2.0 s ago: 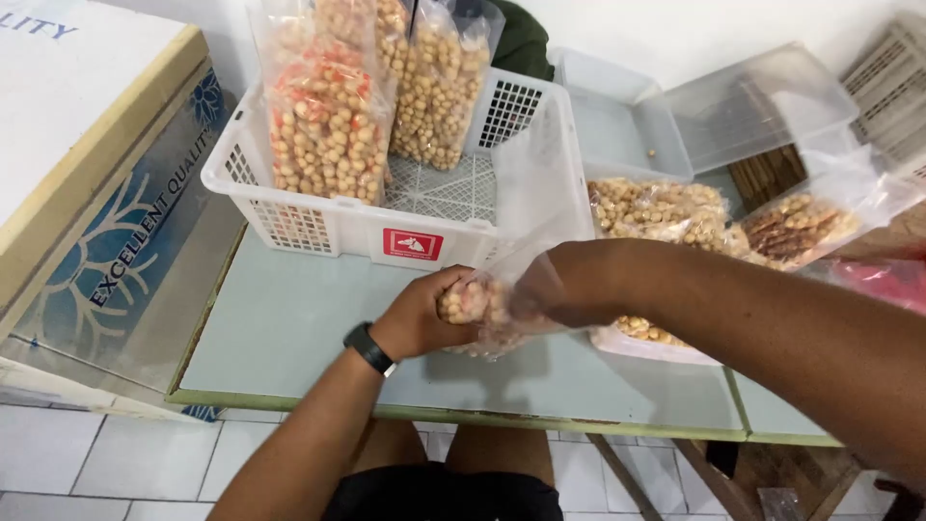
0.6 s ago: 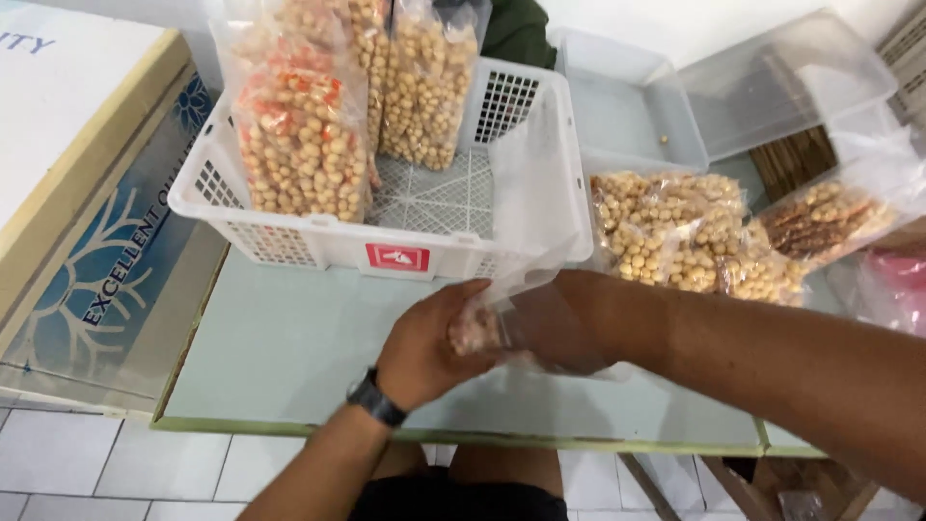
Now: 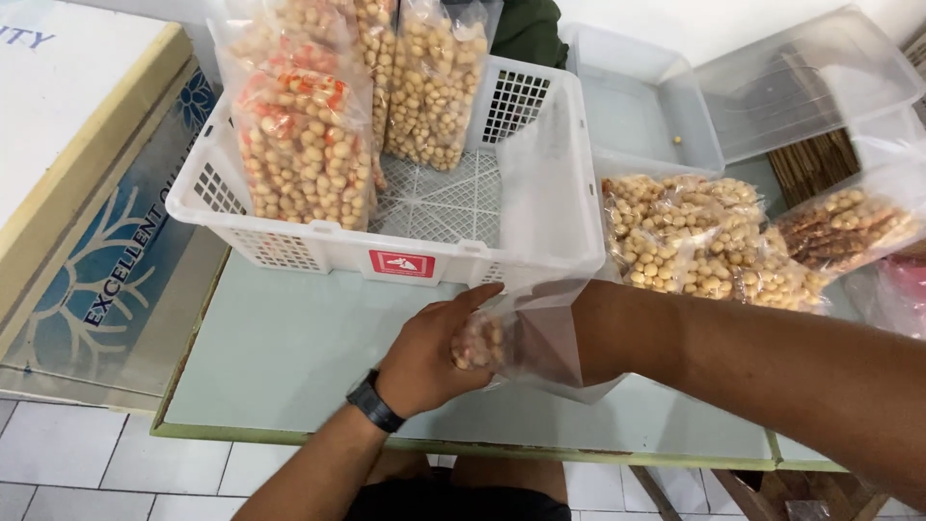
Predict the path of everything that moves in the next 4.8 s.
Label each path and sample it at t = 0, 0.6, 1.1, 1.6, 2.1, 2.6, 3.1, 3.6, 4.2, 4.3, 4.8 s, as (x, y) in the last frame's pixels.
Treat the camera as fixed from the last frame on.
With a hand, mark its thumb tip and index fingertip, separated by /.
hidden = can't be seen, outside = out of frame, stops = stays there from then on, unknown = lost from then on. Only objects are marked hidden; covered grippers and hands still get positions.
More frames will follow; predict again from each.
clear plastic bag of snack packets: (509, 340) (503, 349) (516, 353) (553, 361) (553, 362) (549, 370) (552, 365) (561, 370) (547, 354) (548, 354) (540, 357)
small orange-printed snack packet: hidden hidden hidden hidden (808, 263) (771, 304) (718, 365) (739, 380) (597, 352) (582, 353) (561, 361)
left hand: (493, 367)/(496, 286) (480, 372)/(490, 277) (486, 377)/(484, 276) (523, 380)/(523, 284) (528, 387)/(525, 287) (524, 397)/(522, 292) (524, 385)/(523, 290) (531, 393)/(533, 294) (522, 382)/(525, 288) (517, 380)/(526, 294) (523, 387)/(519, 294)
right hand: (520, 347)/(502, 347) (561, 350)/(535, 358) (820, 293)/(795, 270) (860, 318)/(857, 300) (835, 273)/(837, 250) (813, 302)/(814, 283) (728, 361)/(770, 334) (724, 382)/(756, 397) (603, 382)/(626, 353) (601, 371)/(592, 338) (573, 389)/(585, 382)

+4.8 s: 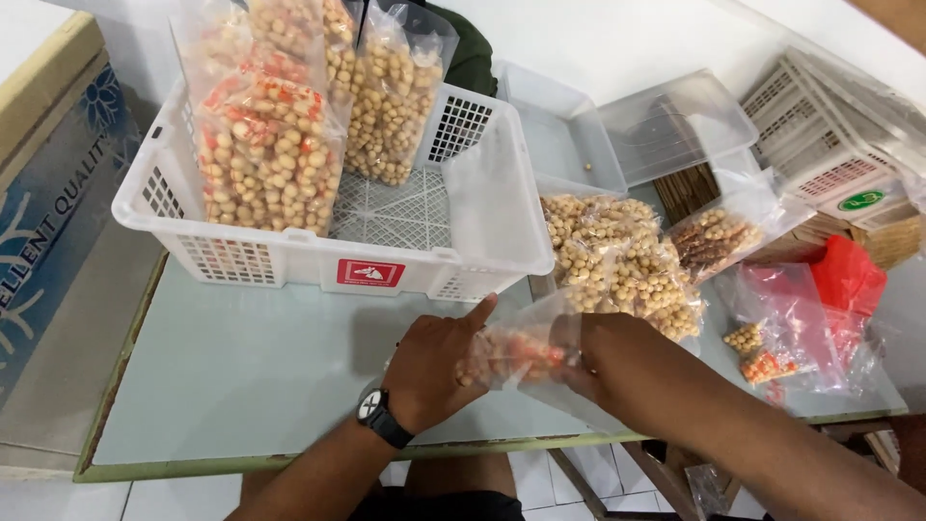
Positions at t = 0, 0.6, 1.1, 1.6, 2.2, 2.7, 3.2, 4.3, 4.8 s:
clear plastic bag of snack packets: (514, 352) (508, 350) (511, 341) (491, 328) (492, 335) (506, 356) (512, 417) (459, 438) (458, 413)
small orange-printed snack packet: (535, 352) (505, 350) hidden hidden hidden hidden hidden hidden hidden
left hand: (494, 382)/(492, 295) (491, 382)/(489, 300) (490, 376)/(486, 302) (483, 364)/(473, 288) (476, 361)/(463, 296) (487, 370)/(416, 262) (527, 332)/(515, 340) outside/(429, 500) (447, 479)/(454, 455)
right hand: (549, 375)/(557, 369) (519, 359)/(530, 363) (515, 352)/(516, 352) (521, 325)/(512, 316) (545, 310)/(534, 333) (575, 317)/(571, 319) (586, 348)/(583, 342) (518, 466)/(499, 410) (428, 520)/(423, 490)

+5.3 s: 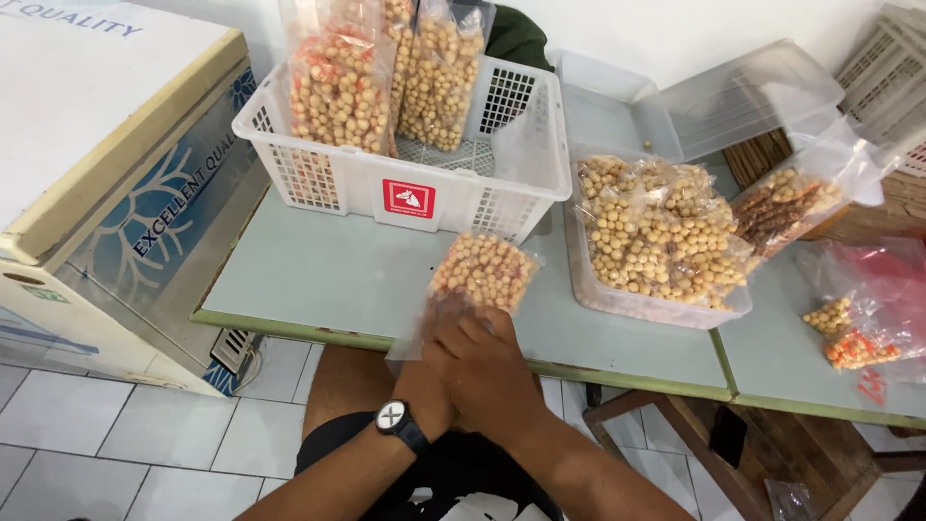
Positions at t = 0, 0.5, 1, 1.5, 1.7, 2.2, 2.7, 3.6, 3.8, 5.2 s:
clear plastic bag of snack packets: (473, 289) (489, 289) (504, 291) (503, 294) (498, 300) (502, 297) (496, 304) (512, 298) (512, 296) (481, 261)
left hand: (476, 316)/(473, 318) (472, 333)/(475, 325) (457, 356)/(463, 339) (449, 352)/(461, 346) (448, 350)/(465, 350) (520, 341)/(508, 320) (486, 376)/(492, 328) (517, 364)/(516, 327) (512, 360)/(512, 319) (458, 306)/(459, 253)
right hand: (451, 353)/(441, 364) (401, 360)/(398, 362) (456, 356)/(452, 370) (453, 365)/(449, 370) (454, 354)/(462, 309) (400, 353)/(402, 337) (475, 400)/(468, 396) (481, 369)/(475, 370) (485, 375)/(476, 386) (598, 247)/(581, 248)

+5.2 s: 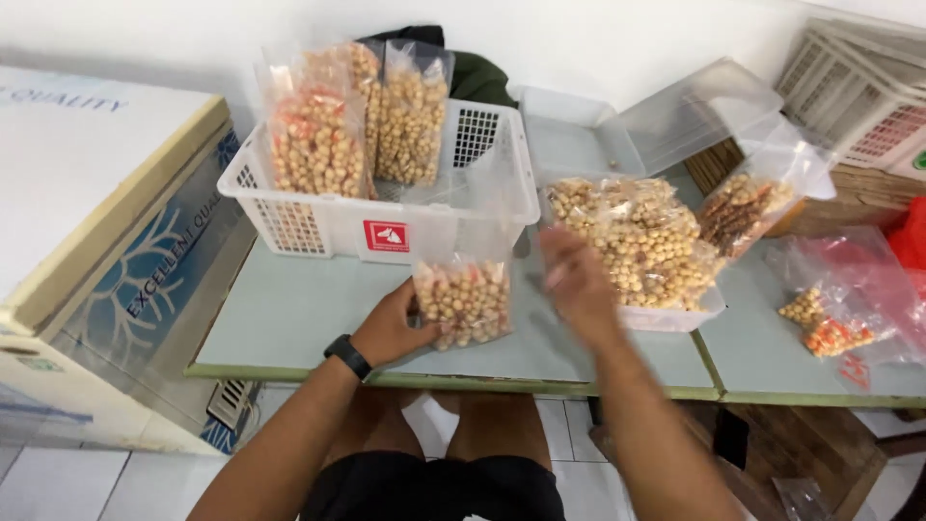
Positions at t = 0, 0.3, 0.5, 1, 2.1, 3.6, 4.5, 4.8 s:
clear plastic bag of snack packets: (463, 287) (459, 271) (457, 266) (501, 243) (530, 240) (480, 274) stops
left hand: (446, 332)/(442, 281) (448, 327)/(436, 266) (447, 318)/(433, 260) (424, 288)/(425, 268) (440, 306)/(426, 269) (455, 274)/(451, 232) (442, 255)/(444, 236) (444, 199)/(445, 195)
right hand: (565, 261)/(550, 264) (477, 322)/(484, 284) (473, 311)/(480, 278) (500, 301)/(512, 263) (519, 284)/(539, 246) (483, 320)/(496, 281) stops

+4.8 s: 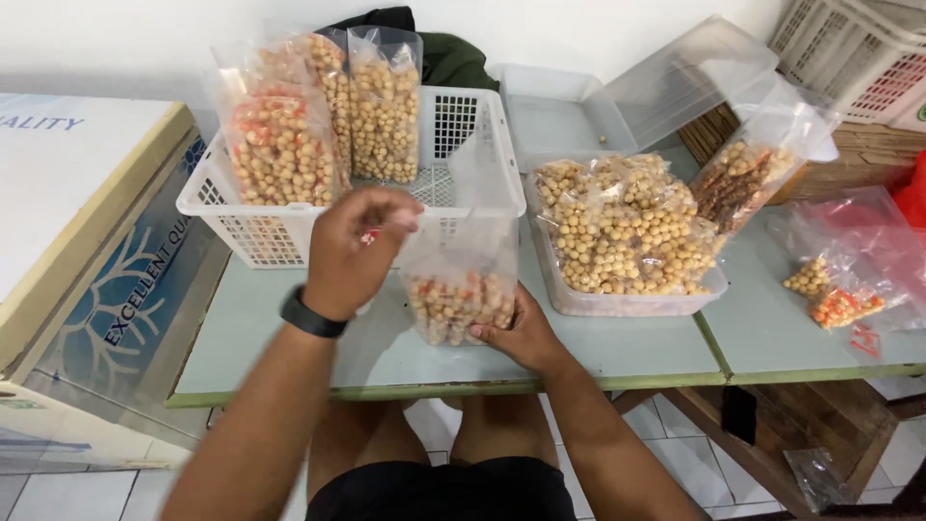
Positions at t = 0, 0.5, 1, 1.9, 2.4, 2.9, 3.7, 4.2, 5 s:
clear plastic bag of snack packets: (462, 285) (464, 286) (469, 281) (474, 320) hidden hidden (478, 293) (469, 295) (442, 274)
small orange-printed snack packet: hidden hidden hidden hidden hidden hidden (593, 116) (447, 247) (422, 270)
left hand: (412, 211)/(413, 206) (426, 242)/(413, 228) (395, 253)/(391, 227) (472, 345)/(449, 298) unknown
right hand: (470, 330)/(481, 288) (469, 330)/(483, 295) (476, 321)/(489, 285) (588, 150)/(583, 143) (569, 161)/(573, 159) (553, 175)/(551, 161) (617, 114)/(611, 107) (447, 232)/(475, 244) (437, 251)/(461, 262)

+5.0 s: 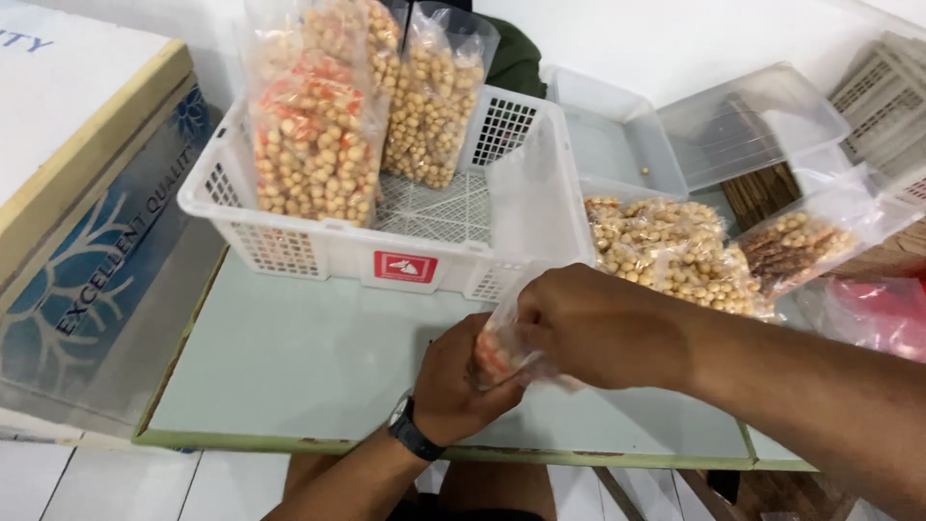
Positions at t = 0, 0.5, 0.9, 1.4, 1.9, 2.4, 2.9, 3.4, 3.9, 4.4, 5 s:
clear plastic bag of snack packets: (509, 347) (531, 334) (530, 339) (529, 337) (531, 343) (523, 346) (510, 347) (524, 361) (521, 353) (534, 369) (540, 348)
small orange-printed snack packet: hidden hidden hidden (635, 164) (590, 268) (566, 343) (525, 353) (532, 364) (526, 352) hidden hidden
left hand: (527, 373)/(509, 333) (509, 365)/(500, 323) (513, 378)/(497, 321) (509, 376)/(499, 322) (518, 379)/(496, 319) (519, 379)/(500, 320) (525, 385)/(501, 320) (534, 394)/(500, 323) (531, 400)/(494, 312) (515, 413)/(487, 326) (501, 357)/(499, 322)
right hand: (518, 330)/(550, 353) (652, 170)/(647, 184) (647, 200)/(640, 205) (667, 147)/(671, 152) (656, 252)/(662, 249) (591, 324)/(612, 312) (542, 366)/(530, 359) (515, 343)/(531, 384) (541, 323)/(556, 366) (683, 157)/(683, 161) (613, 213)/(599, 201)

